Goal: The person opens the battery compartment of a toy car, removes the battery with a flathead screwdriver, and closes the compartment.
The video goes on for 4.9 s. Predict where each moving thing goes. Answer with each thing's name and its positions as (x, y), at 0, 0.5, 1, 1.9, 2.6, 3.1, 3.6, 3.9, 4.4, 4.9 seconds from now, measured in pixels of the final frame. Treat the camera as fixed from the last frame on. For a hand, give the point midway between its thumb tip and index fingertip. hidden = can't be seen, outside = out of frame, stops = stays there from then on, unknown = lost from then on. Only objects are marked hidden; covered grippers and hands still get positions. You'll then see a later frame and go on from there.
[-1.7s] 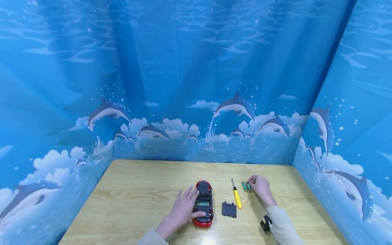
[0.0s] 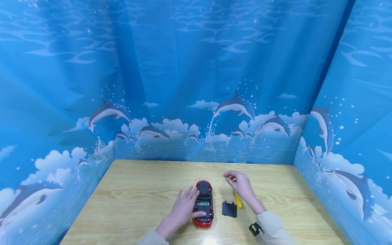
green AA battery: (203, 203) (203, 203) (202, 203) (208, 197) (233, 176) (253, 178) (257, 184) stops
right hand: (224, 178) (204, 199) (202, 204) (207, 197) (231, 176) (251, 178) (256, 184) (256, 184) (257, 182) (258, 178)

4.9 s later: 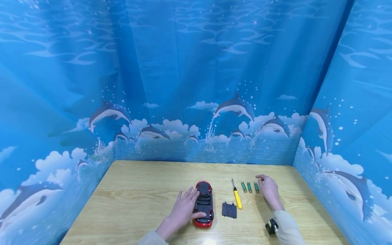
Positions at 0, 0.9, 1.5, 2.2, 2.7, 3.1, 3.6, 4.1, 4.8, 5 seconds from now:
black battery cover: (229, 210) (229, 210) (229, 210) (229, 210) (228, 202) (220, 191) (207, 193) (205, 198) stops
right hand: (258, 179) (227, 194) (225, 203) (225, 207) (223, 196) (215, 185) (203, 186) (200, 191) stops

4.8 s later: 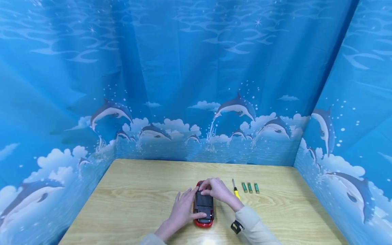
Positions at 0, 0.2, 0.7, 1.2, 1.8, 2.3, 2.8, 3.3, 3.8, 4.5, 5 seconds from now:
left hand: (202, 201) (202, 202) (202, 202) (202, 202) (204, 204) (204, 204) (204, 203) (204, 202) (202, 201) (198, 202) (194, 196)
right hand: (200, 192) (200, 193) (201, 195) (202, 195) (209, 191) (209, 188) (208, 188) (210, 194) (210, 200) (209, 195) (202, 202)

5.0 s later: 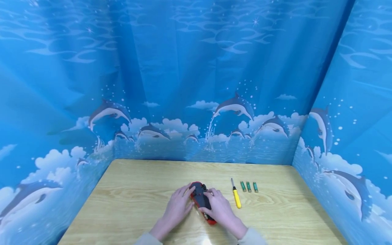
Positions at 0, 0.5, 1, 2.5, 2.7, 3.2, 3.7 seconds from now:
red toy car: (203, 203) (202, 201) (205, 201) (205, 193) (206, 190) (205, 190) hidden
left hand: (193, 196) (189, 202) (190, 203) (193, 178) (193, 181) (197, 186) unknown
right hand: (201, 201) (203, 204) (215, 204) (211, 197) (211, 195) (210, 192) unknown

